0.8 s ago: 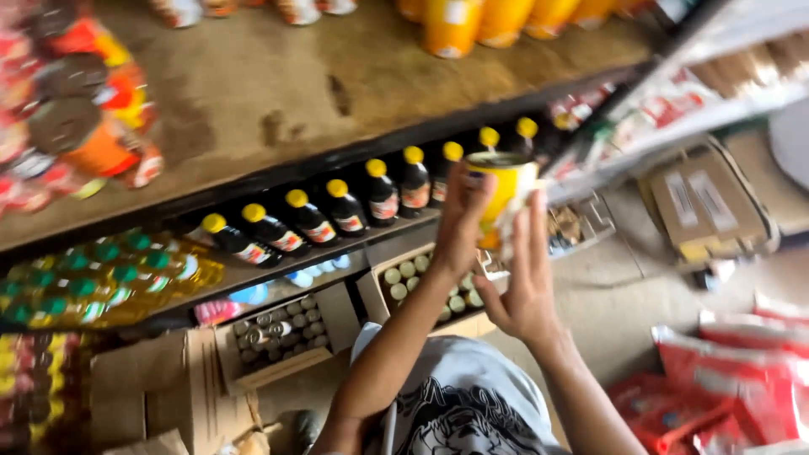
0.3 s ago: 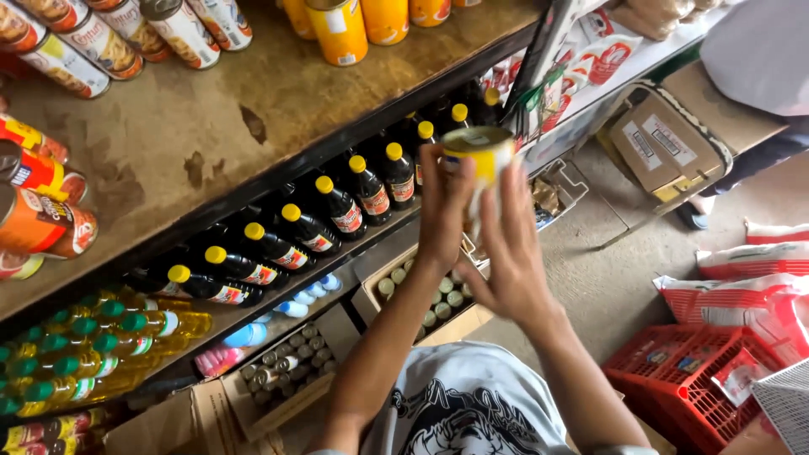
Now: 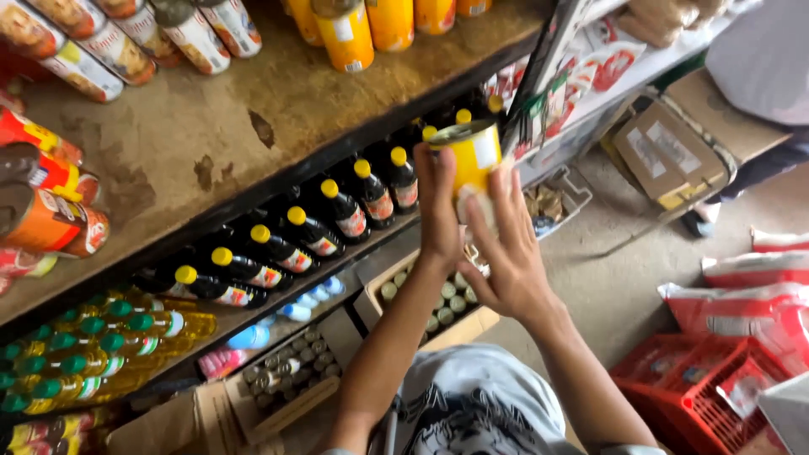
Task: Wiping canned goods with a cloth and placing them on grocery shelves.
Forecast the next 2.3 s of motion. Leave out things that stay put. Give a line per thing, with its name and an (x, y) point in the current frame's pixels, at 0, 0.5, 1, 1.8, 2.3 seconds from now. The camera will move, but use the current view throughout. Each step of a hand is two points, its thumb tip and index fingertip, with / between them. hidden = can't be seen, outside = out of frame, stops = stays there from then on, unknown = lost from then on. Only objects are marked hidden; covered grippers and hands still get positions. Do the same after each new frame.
yellow can: (468, 164) (507, 188) (496, 164) (483, 161) (456, 178)
white cloth: (474, 205) (550, 158) (499, 203) (493, 191) (461, 214)
left hand: (460, 157)/(457, 138) (513, 162)/(511, 141) (501, 154)/(490, 148) (466, 147)/(490, 135) (452, 170)/(445, 161)
right hand: (455, 261)/(478, 192) (514, 235)/(555, 144) (469, 261)/(487, 188) (470, 255)/(494, 175) (448, 268)/(464, 189)

